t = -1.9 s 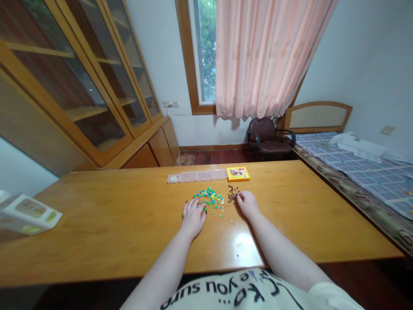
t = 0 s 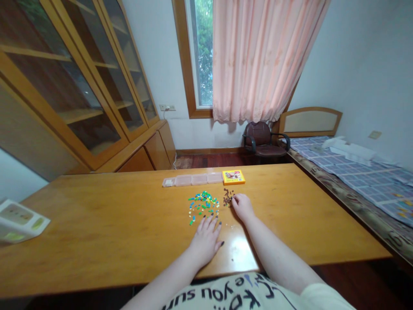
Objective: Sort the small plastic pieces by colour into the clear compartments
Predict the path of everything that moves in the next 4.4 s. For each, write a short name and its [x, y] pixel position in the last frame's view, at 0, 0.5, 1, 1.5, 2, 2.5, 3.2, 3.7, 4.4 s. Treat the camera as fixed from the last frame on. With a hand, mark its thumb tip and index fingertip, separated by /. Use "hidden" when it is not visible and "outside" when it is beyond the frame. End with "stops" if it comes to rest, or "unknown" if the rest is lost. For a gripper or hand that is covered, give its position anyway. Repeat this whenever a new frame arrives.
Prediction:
left hand: [222, 241]/[222, 225] [227, 212]/[221, 196] [222, 217]/[218, 203] [217, 212]/[216, 202] [207, 207]/[207, 199] [198, 204]/[202, 200] [203, 207]/[206, 202] [205, 206]/[205, 198] [207, 207]/[206, 198]

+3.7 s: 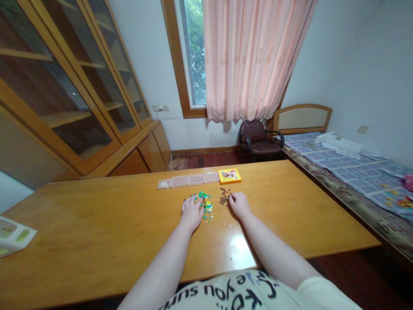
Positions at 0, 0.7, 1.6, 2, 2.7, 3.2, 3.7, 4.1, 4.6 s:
pile of multicoloured plastic pieces: [205, 204] [205, 204] [204, 203] [201, 203] [199, 204] [197, 205] stops
left hand: [202, 207]/[201, 198] [204, 208]/[203, 198] [205, 208]/[203, 199] [210, 211]/[208, 200] [220, 223]/[216, 206] [225, 226]/[218, 207] [224, 228]/[216, 209] [209, 235]/[202, 215] [214, 221]/[212, 205]
right hand: [230, 197]/[230, 201] [230, 196]/[230, 201] [230, 197]/[230, 201] [230, 197]/[230, 201] [230, 197]/[231, 202] [230, 197]/[230, 201] [227, 200]/[227, 204] [224, 206]/[225, 211] [223, 208]/[224, 213]

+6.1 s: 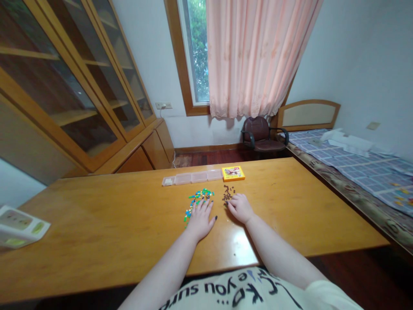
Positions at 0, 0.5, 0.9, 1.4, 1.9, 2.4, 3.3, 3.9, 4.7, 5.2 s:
left hand: [215, 217]/[213, 203] [216, 218]/[215, 203] [218, 218]/[217, 203] [215, 217]/[214, 205] [182, 199]/[187, 196] [181, 198]/[185, 196] [200, 204]/[199, 196] [199, 204]/[197, 195] [220, 211]/[217, 199] [191, 202]/[190, 192]
right hand: [228, 202]/[230, 208] [228, 203]/[231, 210] [226, 204]/[227, 208] [224, 207]/[226, 211] [203, 215]/[204, 198] [206, 214]/[207, 200] [206, 216]/[207, 199] [219, 208]/[224, 194] [232, 195]/[231, 189] [228, 207]/[238, 191]

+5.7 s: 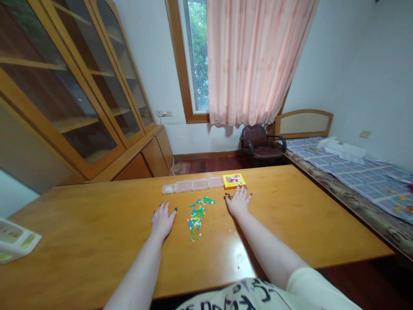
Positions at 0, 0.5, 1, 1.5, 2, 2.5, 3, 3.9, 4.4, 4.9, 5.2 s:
pile of multicoloured plastic pieces: [198, 214] [198, 214] [198, 214] [201, 211] [205, 210] [205, 210] [205, 209] [205, 208] [210, 207] [211, 210] [213, 206]
pile of brown plastic pieces: [233, 202] [235, 202] [236, 201] [239, 200] [242, 198] [243, 197] [242, 194] stops
left hand: [175, 210]/[169, 204] [154, 203]/[162, 198] [157, 227]/[156, 218] [202, 215]/[193, 203] [202, 204]/[197, 197] [201, 204]/[195, 197] [202, 205]/[197, 197] [207, 216]/[199, 199] [212, 210]/[212, 197] [211, 216]/[211, 202] [214, 209]/[213, 195]
right hand: [227, 196]/[240, 186] [221, 205]/[225, 194] [238, 203]/[240, 193] [240, 205]/[252, 194] [228, 221]/[227, 203] [251, 229]/[254, 210] [237, 212]/[240, 196] [238, 196]/[250, 189] [211, 224]/[214, 199] [210, 214]/[211, 200] [216, 199]/[213, 194]

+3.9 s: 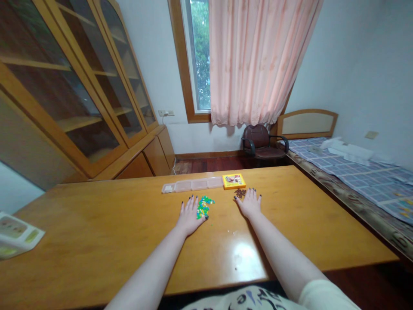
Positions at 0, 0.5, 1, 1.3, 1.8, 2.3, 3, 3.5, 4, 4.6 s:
left hand: [206, 216]/[198, 198] [210, 210]/[211, 197] [209, 216]/[210, 202] [213, 209]/[212, 195] [208, 199]/[213, 190] [201, 197]/[207, 196] stops
right hand: [237, 196]/[249, 189] [209, 224]/[213, 199] [209, 214]/[210, 199] [215, 199]/[212, 194] [218, 193]/[217, 195] [215, 198]/[212, 198] [214, 197]/[211, 194] [214, 198]/[211, 198] [213, 201]/[209, 199] [214, 193]/[214, 195]

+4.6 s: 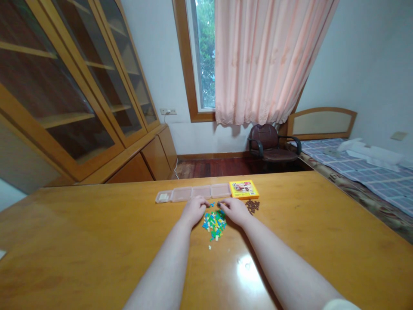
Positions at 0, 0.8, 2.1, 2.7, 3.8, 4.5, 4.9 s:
left hand: [204, 206]/[210, 207] [203, 207]/[210, 207] [210, 205]/[211, 209] [210, 209]/[217, 204] [207, 205]/[214, 200] [211, 211]/[219, 213] [210, 212]/[219, 212]
right hand: [220, 204]/[219, 206] [230, 195]/[226, 205] [225, 195]/[226, 208] [224, 197]/[223, 207] [219, 204]/[217, 211] [225, 199]/[223, 209] [225, 197]/[224, 210]

